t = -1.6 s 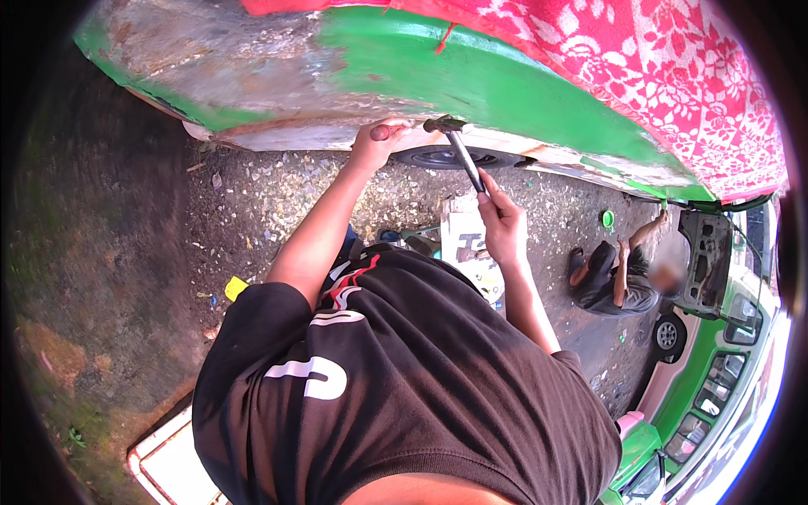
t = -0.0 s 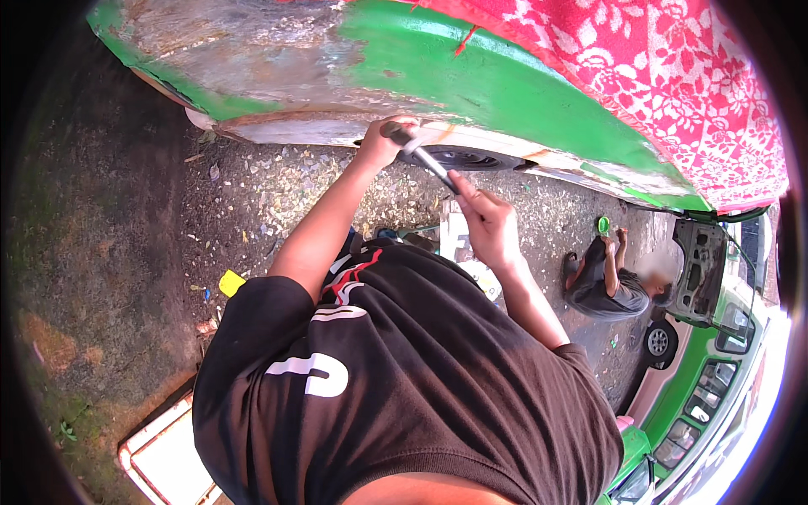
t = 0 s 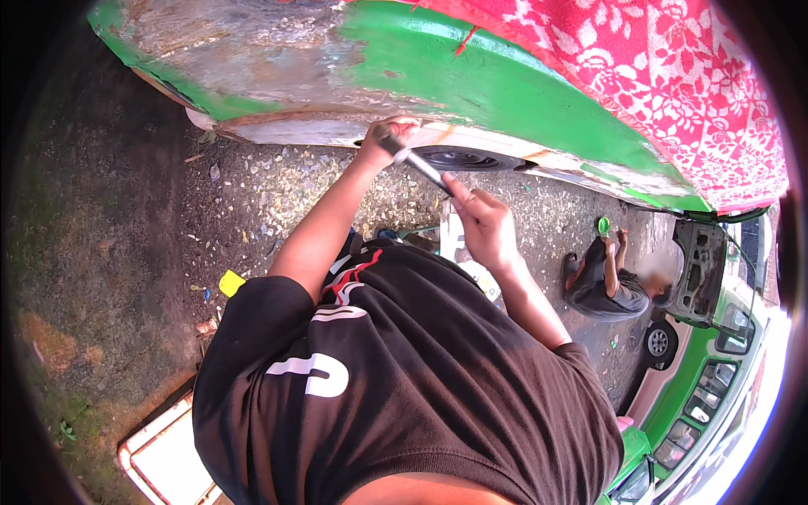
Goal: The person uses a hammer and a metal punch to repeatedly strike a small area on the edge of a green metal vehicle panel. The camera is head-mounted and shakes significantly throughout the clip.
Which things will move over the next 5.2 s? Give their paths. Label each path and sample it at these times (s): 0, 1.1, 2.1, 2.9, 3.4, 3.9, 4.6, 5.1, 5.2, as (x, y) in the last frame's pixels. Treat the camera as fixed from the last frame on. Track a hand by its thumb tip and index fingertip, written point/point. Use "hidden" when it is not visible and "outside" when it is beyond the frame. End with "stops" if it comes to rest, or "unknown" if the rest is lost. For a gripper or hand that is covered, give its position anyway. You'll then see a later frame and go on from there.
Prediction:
metal hammer: (422, 165) (397, 159) (396, 154) (406, 154) (430, 155) (495, 162) (481, 168) (460, 178) (462, 191)
red-handled metal punch: (401, 128) (392, 128) (388, 122) (393, 122) (395, 131) (397, 140) (403, 147) (408, 136) (408, 136)
left hand: (415, 127)/(416, 121) (405, 127)/(409, 122) (406, 122)/(408, 117) (407, 121)/(410, 116) (408, 132)/(411, 127) (409, 138)/(415, 133) (409, 143)/(419, 138) (416, 137)/(423, 130) (418, 135)/(424, 128)
right hand: (457, 199)/(448, 172) (444, 200)/(430, 172) (442, 194)/(430, 165) (445, 197)/(438, 167) (458, 199)/(456, 170) (503, 209)/(509, 186) (495, 213)/(499, 189) (471, 223)/(474, 196) (472, 225)/(476, 200)

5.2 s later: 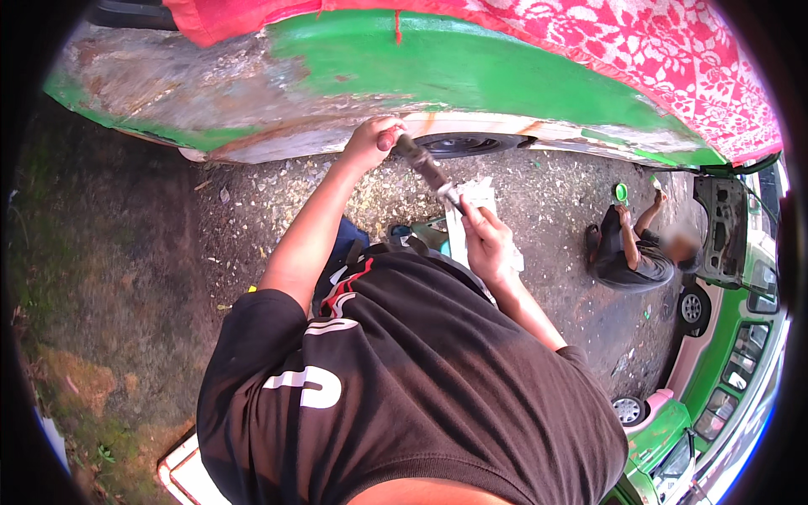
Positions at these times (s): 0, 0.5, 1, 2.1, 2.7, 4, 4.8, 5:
metal hammer: (442, 186) (480, 143) (477, 154) (462, 150) (439, 173) (432, 183) stops
red-handled metal punch: (390, 136) (369, 123) (369, 118) (362, 139) (391, 148) (354, 177) (361, 165) (362, 165)
left hand: (399, 134)/(405, 126) (384, 124)/(389, 121) (386, 119)/(391, 116) (377, 135)/(382, 130) (396, 147)/(403, 136) (363, 169)/(366, 161) (367, 160)/(373, 147) (368, 159)/(374, 146)
right hand: (459, 219)/(455, 192) (486, 187)/(490, 163) (483, 193)/(485, 178) (469, 199)/(470, 181) (460, 212)/(461, 186) (447, 214)/(448, 213) stops

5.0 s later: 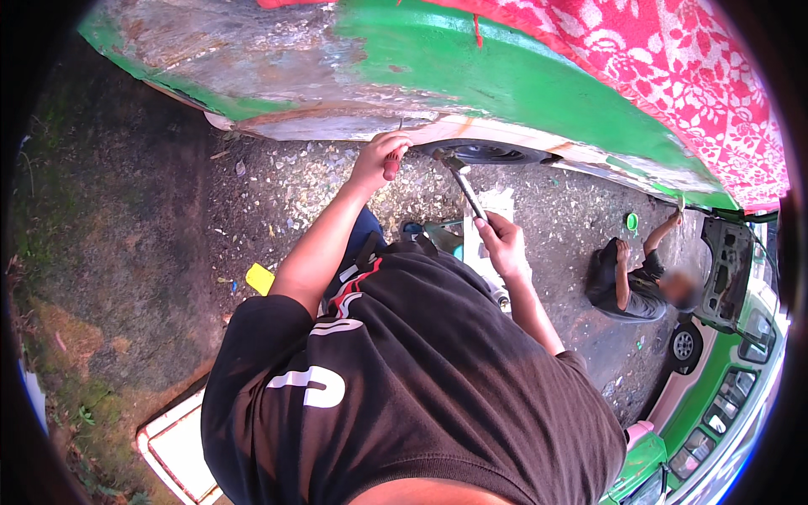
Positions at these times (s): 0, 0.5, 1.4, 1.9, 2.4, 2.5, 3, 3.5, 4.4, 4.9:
metal hammer: (466, 188) (425, 195) (462, 188) (454, 193) (464, 194) (479, 192) (516, 198) (509, 203) (520, 199) (522, 207)
red-handled metal punch: (394, 159) (398, 149) (399, 156) (398, 148) (415, 152) (426, 150) (457, 158) (467, 148) (458, 155) (461, 156)
left hand: (401, 154)/(409, 142) (404, 147)/(409, 135) (404, 153)/(413, 144) (403, 145)/(410, 137) (421, 151)/(425, 141) (428, 149)/(433, 143) (451, 161)/(453, 155) (458, 152)/(464, 144) (456, 159)/(457, 151) (458, 158)/(460, 152)
right hand: (477, 222)/(478, 218) (457, 227)/(451, 200) (480, 225)/(479, 201) (473, 231)/(471, 205) (483, 229)/(483, 203) (493, 227)/(495, 203) (511, 220)/(510, 208) (508, 223)/(502, 213) (518, 216)/(510, 206) (515, 229)/(510, 217)

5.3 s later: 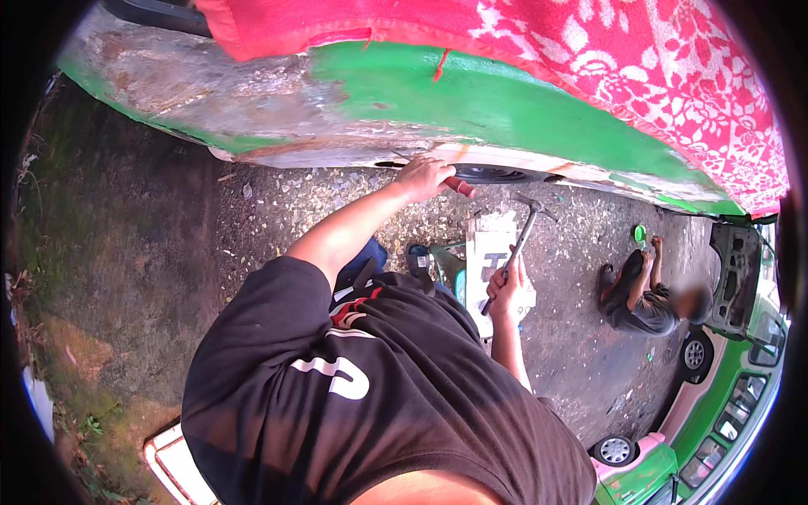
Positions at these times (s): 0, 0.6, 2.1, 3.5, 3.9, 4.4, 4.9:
metal hammer: (524, 236) (483, 214) (432, 186) (421, 243) (422, 217) (464, 216) (448, 182)
red-handled metal punch: (448, 181) (384, 197) (315, 224) (313, 210) (319, 210) (361, 201) (382, 183)
left hand: (447, 183)/(446, 176) (384, 199)/(378, 193) (323, 212)/(325, 212) (325, 217)/(324, 215) (332, 209)/(331, 204) (374, 198)/(368, 192) (388, 186)/(380, 183)
right hand: (515, 258)/(511, 246) (483, 238)/(483, 254) (466, 215)/(450, 223) (424, 271)/(420, 280) (432, 246)/(434, 259) (478, 237)/(484, 249) (461, 202)/(471, 206)

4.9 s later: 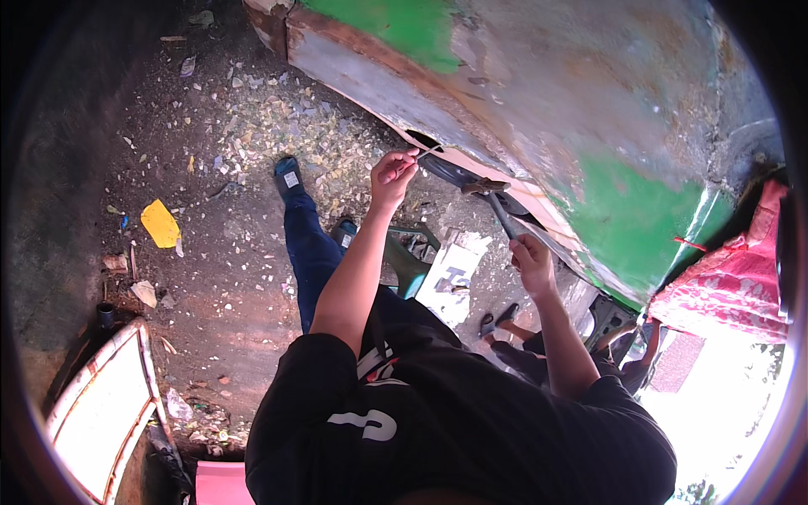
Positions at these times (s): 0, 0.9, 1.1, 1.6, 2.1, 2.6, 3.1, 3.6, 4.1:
metal hammer: (500, 212) (417, 174) (371, 175) (404, 154) (414, 163) (405, 170) (431, 186) (454, 204) (447, 203)
red-handled metal punch: (412, 159) (414, 150) (408, 150) (420, 148) (417, 138) (412, 140) (426, 162) (412, 152) (405, 150)
left hand: (416, 166)/(410, 158) (412, 155)/(409, 154) (414, 156)/(409, 153) (419, 146)/(416, 147) (423, 140)/(423, 142) (422, 144)/(421, 144) (424, 165)/(426, 163) (418, 154)/(414, 153) (413, 151)/(409, 149)
right hand: (510, 244)/(509, 248) (452, 211)/(440, 183) (441, 211)/(410, 183) (446, 194)/(420, 159) (455, 209)/(434, 175) (453, 219)/(432, 184) (467, 226)/(449, 195) (482, 249)/(472, 215) (474, 245)/(466, 214)

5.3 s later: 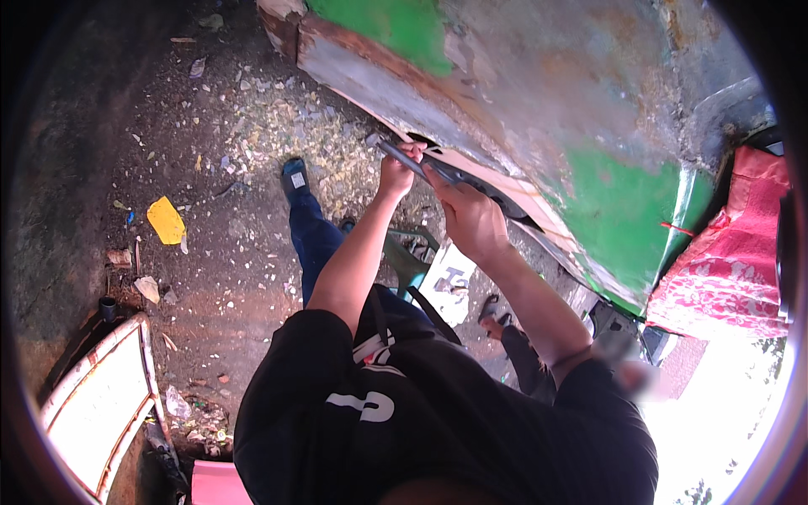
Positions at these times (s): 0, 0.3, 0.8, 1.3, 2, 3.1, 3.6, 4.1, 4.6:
metal hammer: (403, 159) (430, 174) (477, 188) (485, 169) (416, 157) (443, 187) (434, 185) (425, 165) (428, 165)
right hand: (446, 200)/(426, 169) (462, 212)/(450, 183) (496, 227)/(495, 200) (502, 214)/(502, 186) (464, 200)/(438, 174) (477, 229)/(464, 201) (469, 227)/(458, 199) (462, 212)/(447, 180) (466, 213)/(455, 180)

